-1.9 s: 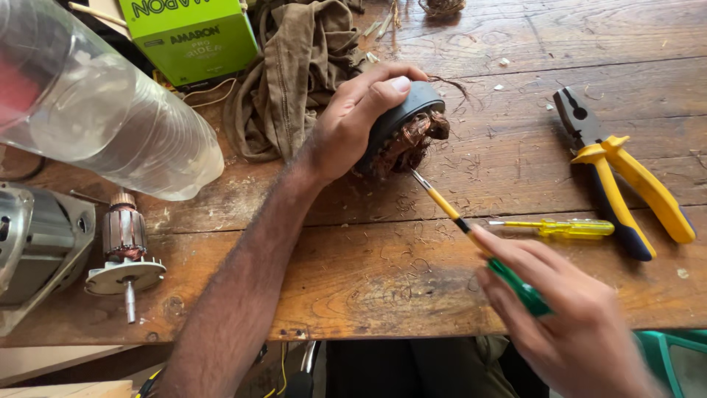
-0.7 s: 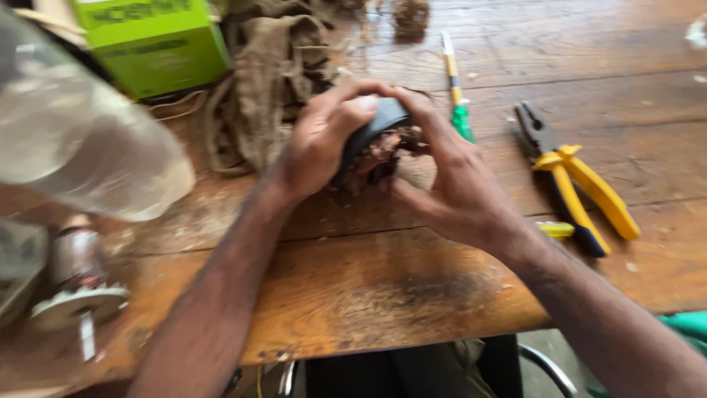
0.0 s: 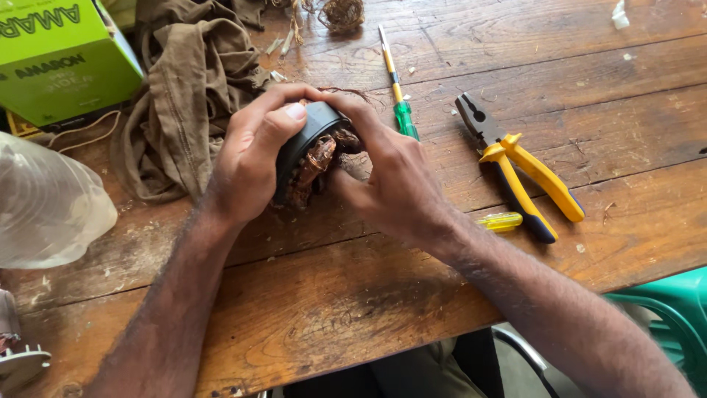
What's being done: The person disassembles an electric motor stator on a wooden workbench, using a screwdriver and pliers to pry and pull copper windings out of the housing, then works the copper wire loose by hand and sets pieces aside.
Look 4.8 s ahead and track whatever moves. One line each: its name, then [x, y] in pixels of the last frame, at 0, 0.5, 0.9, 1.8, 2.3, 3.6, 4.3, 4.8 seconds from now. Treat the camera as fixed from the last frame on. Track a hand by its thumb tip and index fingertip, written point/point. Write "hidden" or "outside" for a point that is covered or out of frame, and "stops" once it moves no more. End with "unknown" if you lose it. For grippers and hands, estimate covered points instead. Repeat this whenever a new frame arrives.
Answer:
yellow-handled pliers: [504, 154] [504, 154] [504, 154] [530, 134] [423, 207] [388, 203] [375, 189] [399, 191]
left hand: [292, 115]/[323, 103] [294, 108]/[325, 94] [296, 103]/[327, 91] [307, 100]/[318, 92] [307, 86]/[313, 85] [309, 107]/[319, 97] [296, 99]/[314, 92] [299, 88]/[309, 86]
right hand: [334, 164]/[325, 89] [345, 158]/[332, 94] [349, 152]/[335, 88] [539, 166]/[565, 155] [439, 259]/[444, 220] [398, 230]/[406, 250] [414, 221]/[409, 193] [454, 220]/[441, 194]

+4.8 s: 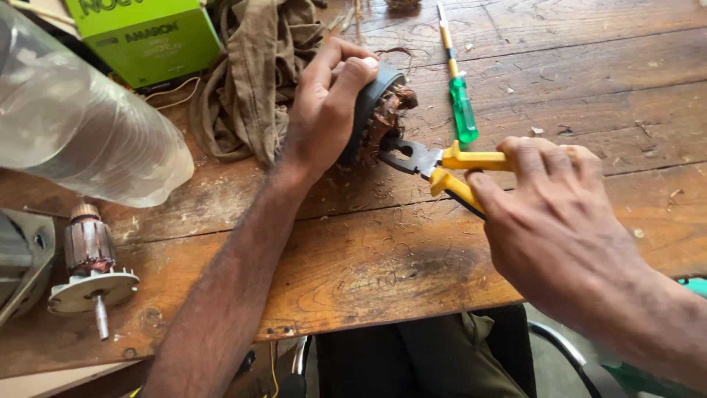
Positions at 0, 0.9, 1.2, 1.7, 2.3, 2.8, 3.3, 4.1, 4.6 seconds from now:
yellow-handled pliers: [449, 170] [438, 179] [429, 186] [433, 188] [422, 208] [412, 194] [431, 174] [444, 172] [427, 171]
left hand: [365, 63]/[371, 63] [371, 78]/[386, 67] [367, 78]/[383, 67] [373, 93]/[382, 81] [365, 85]/[386, 74] [366, 96]/[387, 80] [367, 82]/[394, 64] [358, 81]/[383, 63] [361, 85]/[383, 63]
right hand: [504, 201]/[491, 176] [469, 230]/[477, 231] [449, 258]/[445, 249] [442, 236]/[438, 225] [446, 285]/[421, 258] [425, 260]/[394, 242] [449, 224]/[457, 230] [474, 219]/[467, 180] [443, 206]/[460, 206]

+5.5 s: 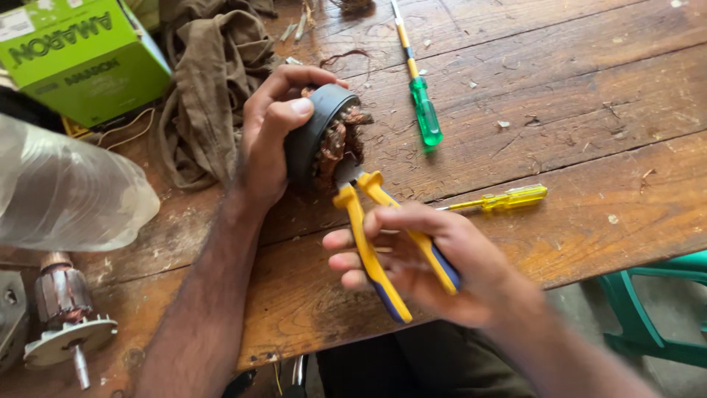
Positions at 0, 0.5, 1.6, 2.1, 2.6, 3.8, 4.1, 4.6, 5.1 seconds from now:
yellow-handled pliers: [361, 193] [540, 181] [511, 100] stops
left hand: [300, 109]/[330, 79] [310, 100]/[326, 99] [300, 93]/[323, 113] [297, 96]/[306, 122] [294, 95]/[308, 125] [323, 102]/[319, 96] [317, 98]/[322, 92] [319, 101]/[322, 98] [315, 90]/[335, 98]
right hand: [387, 215]/[364, 232] [541, 247]/[545, 197] [334, 162]/[295, 65] [327, 132]/[306, 81] [328, 160]/[303, 59] [334, 139]/[324, 80] [334, 146]/[316, 68] [352, 133]/[315, 71] [330, 147]/[314, 52]

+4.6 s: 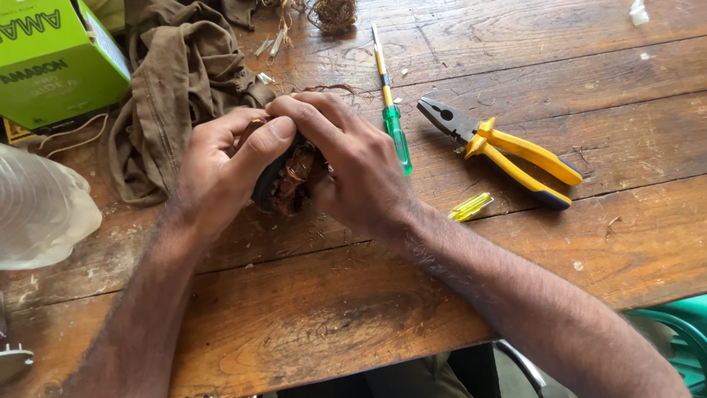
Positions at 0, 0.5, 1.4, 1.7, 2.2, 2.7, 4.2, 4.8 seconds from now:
left hand: [279, 130]/[289, 124] [275, 118]/[303, 125] [266, 113]/[289, 135] [266, 127]/[294, 140] [258, 120]/[289, 136] [267, 129]/[290, 140] [268, 122]/[287, 142] [267, 124]/[284, 144]
right hand: [316, 164]/[275, 99] [292, 176]/[272, 81] [306, 177]/[278, 98] [334, 169]/[349, 150] [314, 211]/[311, 186] [316, 207]/[314, 184] [304, 214]/[301, 179] [305, 212]/[314, 199]

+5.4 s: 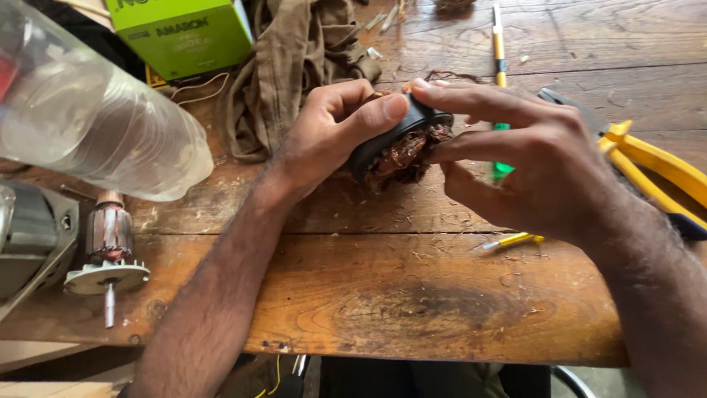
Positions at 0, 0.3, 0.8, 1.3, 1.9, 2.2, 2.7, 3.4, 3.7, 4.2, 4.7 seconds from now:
small yellow tester screwdriver: [530, 237] [530, 237] [574, 240] [442, 184] [466, 185] [433, 175] [433, 170] [432, 163] [448, 187] hidden hidden
left hand: [397, 105]/[384, 126] [391, 111]/[387, 128] [403, 103]/[394, 130] [403, 104]/[397, 129] [405, 105]/[382, 134] [404, 105]/[390, 129] [397, 98]/[398, 123] [393, 96]/[394, 123] [397, 97]/[394, 126] [396, 90]/[389, 127] [393, 88]/[390, 126]
right hand: [448, 171]/[441, 164] [482, 156]/[473, 149] [561, 240]/[568, 225] [451, 218]/[450, 188] [438, 185]/[444, 178] [435, 172]/[451, 196] [431, 175]/[429, 200] [439, 173]/[442, 189] [430, 185]/[446, 183] [421, 187]/[423, 169] [423, 185]/[413, 160]

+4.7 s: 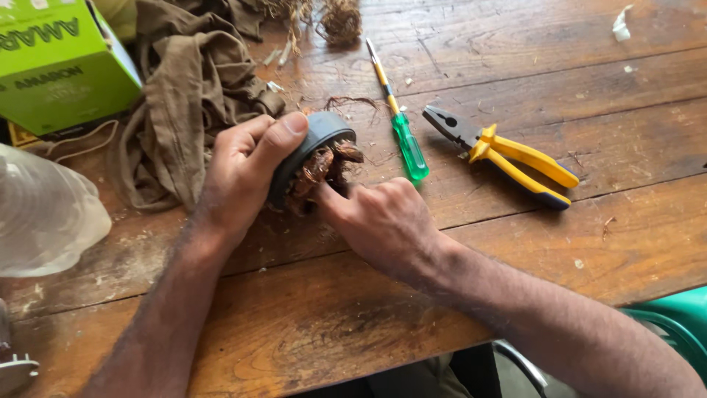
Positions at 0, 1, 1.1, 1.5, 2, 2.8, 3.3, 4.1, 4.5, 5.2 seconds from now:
right hand: [342, 204]/[328, 183] [332, 200]/[329, 186] [333, 199]/[328, 187] [333, 201]/[332, 194] [324, 218]/[324, 187] [329, 219]/[326, 190] [327, 219]/[331, 189] [328, 213]/[327, 183] [326, 213]/[328, 188] [339, 215]/[347, 196]

